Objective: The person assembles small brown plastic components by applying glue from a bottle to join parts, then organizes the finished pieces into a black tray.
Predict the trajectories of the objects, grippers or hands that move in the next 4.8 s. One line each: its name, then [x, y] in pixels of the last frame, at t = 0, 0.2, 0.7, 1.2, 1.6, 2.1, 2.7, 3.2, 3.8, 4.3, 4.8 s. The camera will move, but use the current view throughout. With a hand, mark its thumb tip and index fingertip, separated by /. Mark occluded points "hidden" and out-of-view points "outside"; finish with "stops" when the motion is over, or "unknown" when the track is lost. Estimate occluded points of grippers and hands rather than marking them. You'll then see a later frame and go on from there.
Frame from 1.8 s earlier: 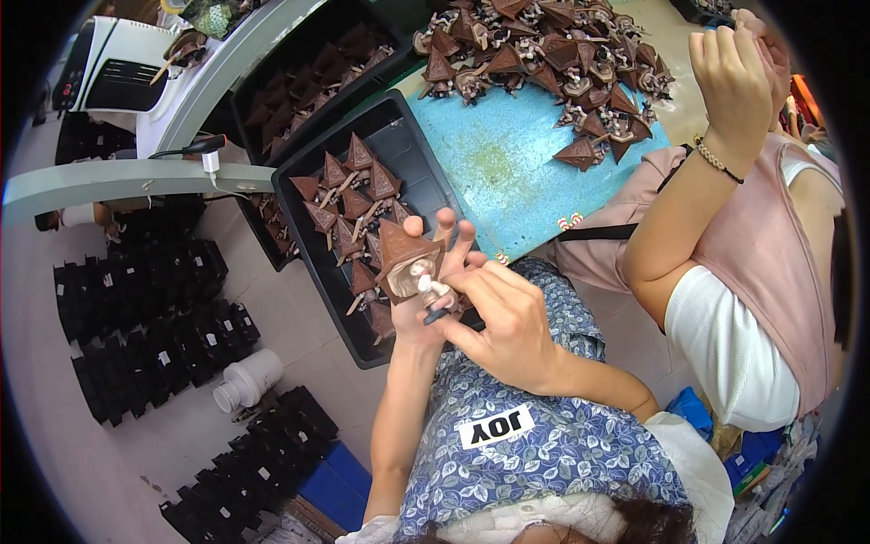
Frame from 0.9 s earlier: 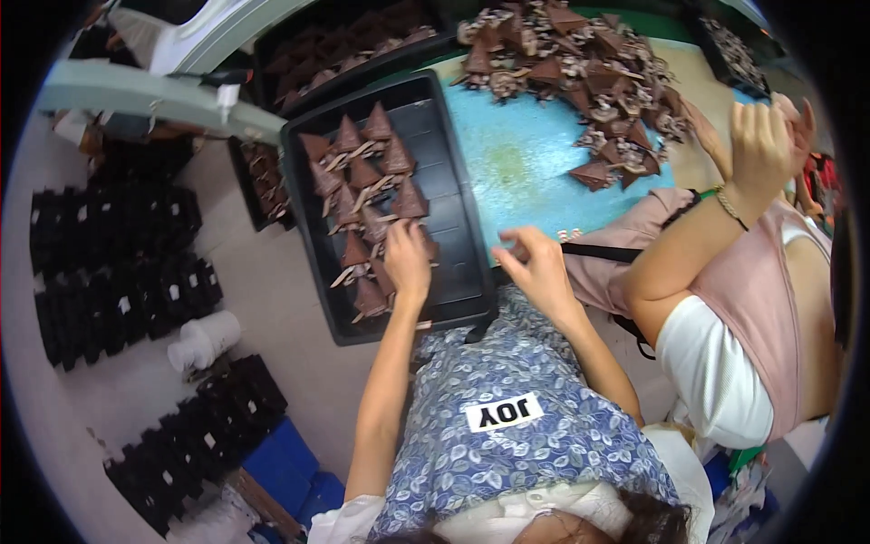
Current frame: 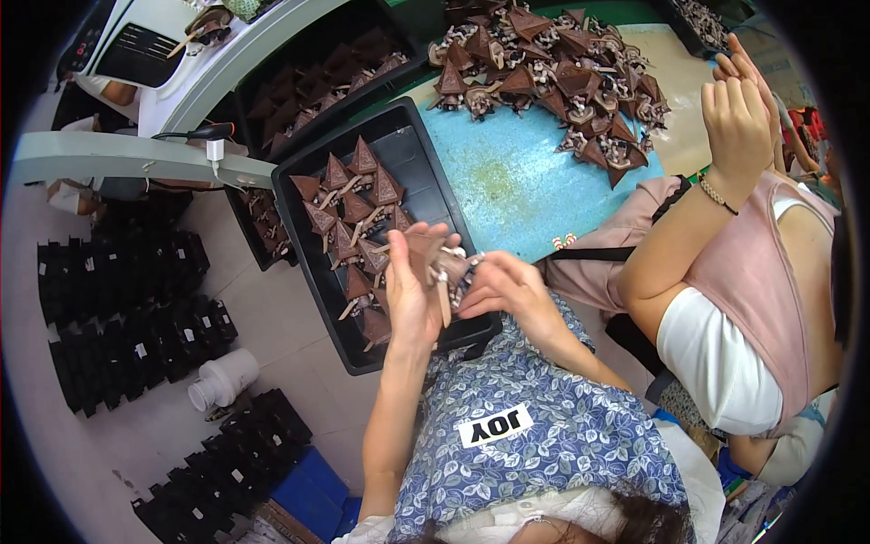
brown pyramid-head figurine: [402, 220] [402, 220] [402, 220] [402, 220] [402, 220] [402, 220] [402, 220] [411, 268] [449, 296] stops
brown pyramid-head figurine: [438, 265] [441, 274] [442, 286] [434, 296] [436, 296] [437, 297] [449, 286] [412, 312] [422, 311] [416, 302] [415, 300]
brown pyramid-head figurine: [389, 304] [389, 304] [389, 304] [389, 304] [387, 295] [394, 290] [400, 300] [402, 296] [405, 292] [388, 289] [382, 294]
left hand: [385, 237]/[426, 230] [397, 244]/[439, 248] [406, 250]/[432, 263] [449, 296]/[429, 277] [423, 314]/[408, 291] [413, 321]/[416, 316] [403, 327]/[411, 306] [409, 306]/[400, 286] [404, 311]/[411, 284] [385, 308]/[390, 281] [375, 292]/[371, 267]
right hand: [473, 278]/[473, 264] [456, 298]/[468, 268] [461, 324]/[468, 301] [508, 237]/[514, 230] [428, 298]/[430, 256] [435, 310]/[444, 257] [448, 295]/[457, 255] [422, 281]/[435, 251] [415, 324]/[440, 308] [410, 313]/[428, 300] [407, 309]/[430, 299]

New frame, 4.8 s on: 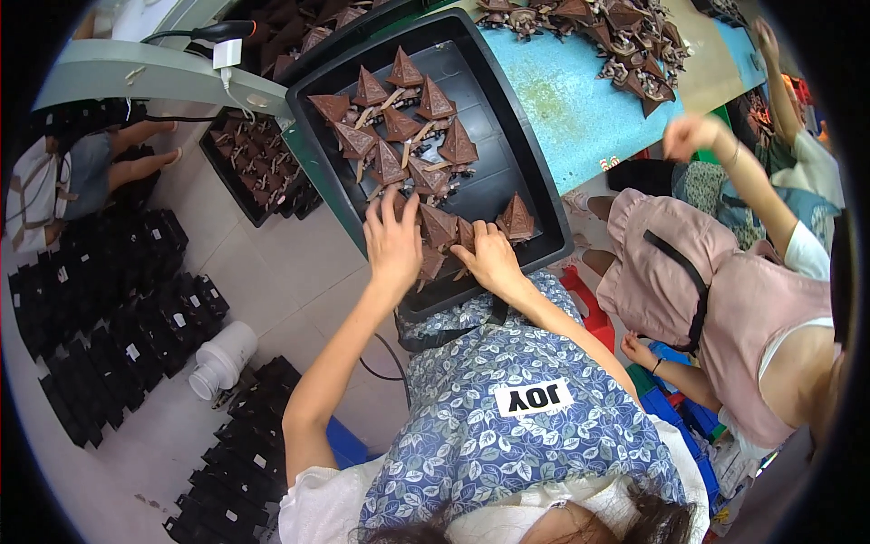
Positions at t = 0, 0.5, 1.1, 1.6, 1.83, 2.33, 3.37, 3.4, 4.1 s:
left hand: [419, 229]/[413, 199] [399, 232]/[399, 215] [431, 203]/[425, 180] [401, 182]/[394, 159] [400, 188]/[387, 170] unknown
right hand: [455, 246]/[478, 232] [448, 248]/[470, 232] [465, 255]/[475, 218] [454, 238]/[464, 213] [466, 247]/[481, 212] [467, 236]/[478, 203] [467, 239]/[475, 206] [467, 239]/[474, 208] [474, 243]/[483, 215]

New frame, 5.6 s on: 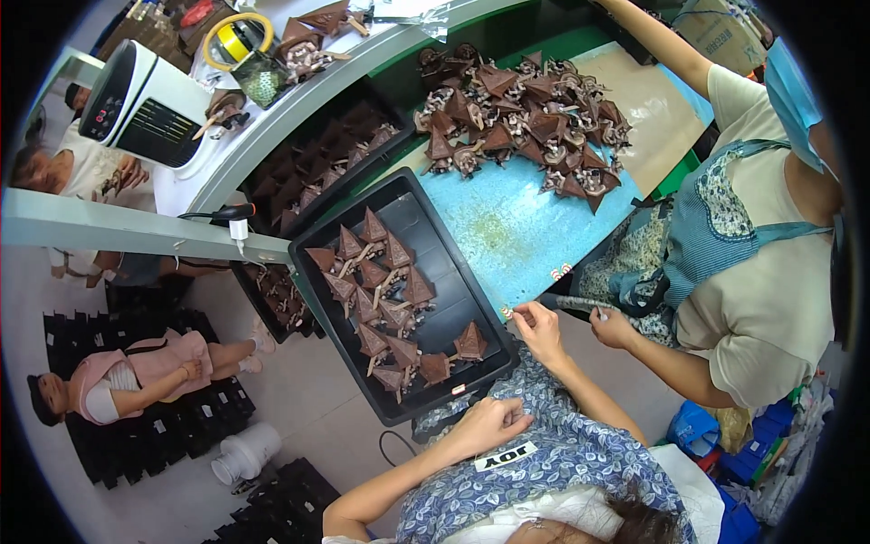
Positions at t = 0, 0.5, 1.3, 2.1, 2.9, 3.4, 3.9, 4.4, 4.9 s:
brown pyramid-head figurine: hidden hidden hidden [142, 274] [136, 341] [181, 335] [232, 374] [264, 382] [264, 375]
left hand: [531, 418]/[510, 422] [532, 415]/[508, 420] outside/[647, 541] [644, 522]/[656, 497] [192, 281]/[184, 277] [247, 282]/[234, 282] [292, 365]/[257, 330] [333, 379]/[308, 339] [342, 377]/[340, 344]
right hand: [515, 313]/[517, 312] [513, 315]/[515, 313] [507, 312]/[508, 309] [512, 305]/[513, 305] [478, 272]/[496, 268] [502, 287]/[512, 277] [495, 305]/[502, 296] [499, 322]/[504, 312] [486, 324]/[490, 315]

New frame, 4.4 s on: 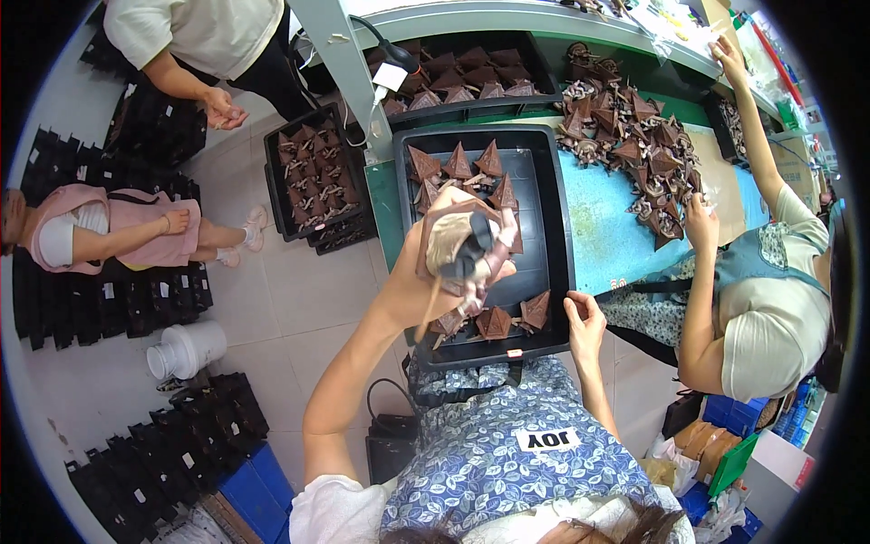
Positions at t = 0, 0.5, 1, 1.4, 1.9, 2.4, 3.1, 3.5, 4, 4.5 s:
brown pyramid-head figurine: [465, 246] [445, 239] [500, 292] [546, 298] [613, 302] [564, 222] [524, 168] stops
left hand: [504, 282]/[489, 223] [479, 287]/[479, 250] [498, 285]/[501, 265] [526, 281]/[534, 265] [568, 266]/[568, 268] [467, 222]/[465, 209] [501, 263]/[505, 246] [490, 298]/[497, 278] [473, 277]/[480, 258] [460, 281]/[469, 261]
right hand: [567, 299]/[571, 293] [554, 297]/[558, 290] [533, 298]/[533, 313] [561, 295]/[549, 303] [584, 310]/[575, 304] [551, 238]/[537, 241] [526, 182]/[519, 189] [525, 181]/[517, 187] [489, 248]/[510, 230] [513, 264]/[535, 242]

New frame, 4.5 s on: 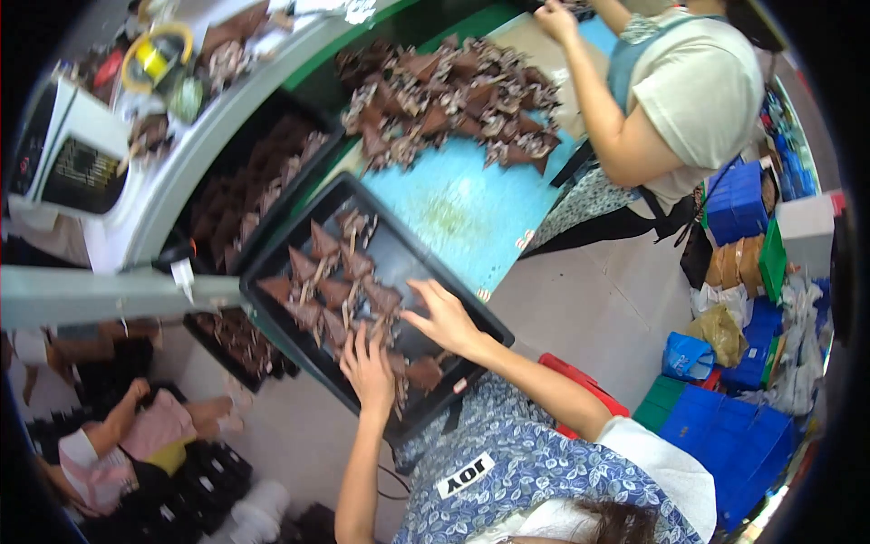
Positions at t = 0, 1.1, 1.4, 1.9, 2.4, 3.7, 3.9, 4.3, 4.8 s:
brown pyramid-head figurine: [424, 373] [424, 373] [424, 373] hidden hidden [429, 349] [433, 356] [428, 342] [428, 345]
small white glue bottle: hidden outside outside [453, 217] [490, 246] [442, 237] stops
left hand: [385, 350]/[380, 330] [487, 313]/[472, 301] [485, 311]/[471, 300] [465, 350]/[455, 337] [450, 388]/[441, 379] [417, 391]/[401, 375] [417, 391]/[401, 375] [375, 368]/[366, 345] [362, 343]/[344, 320]
right hand: [410, 312]/[417, 277] [294, 6]/outside outside [439, 237]/[439, 220] [472, 261]/[480, 238] [431, 343]/[437, 329] [433, 348]/[436, 333] [436, 337]/[440, 320] [419, 351]/[415, 333]

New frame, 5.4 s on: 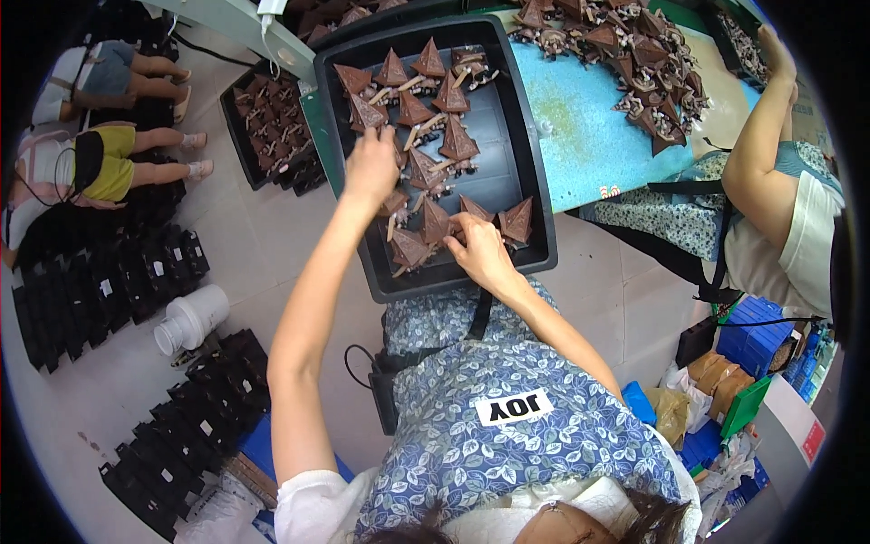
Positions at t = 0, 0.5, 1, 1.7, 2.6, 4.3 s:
brown pyramid-head figurine: [517, 222] [517, 222] [517, 222] [517, 222] [517, 222] [495, 208]
brown pyramid-head figurine: [474, 212] [474, 212] [474, 212] [473, 224] [448, 245] [441, 252]
left hand: [384, 157]/[385, 129] [405, 256]/[418, 237] [407, 251]/[412, 232] [427, 228]/[436, 193] [436, 213]/[441, 186] [462, 179]/[466, 156]
right hand: [451, 238]/[456, 221] [439, 245]/[434, 210] [440, 246]/[430, 219] [466, 229]/[481, 200] [449, 248]/[450, 235] [488, 224]/[499, 196]

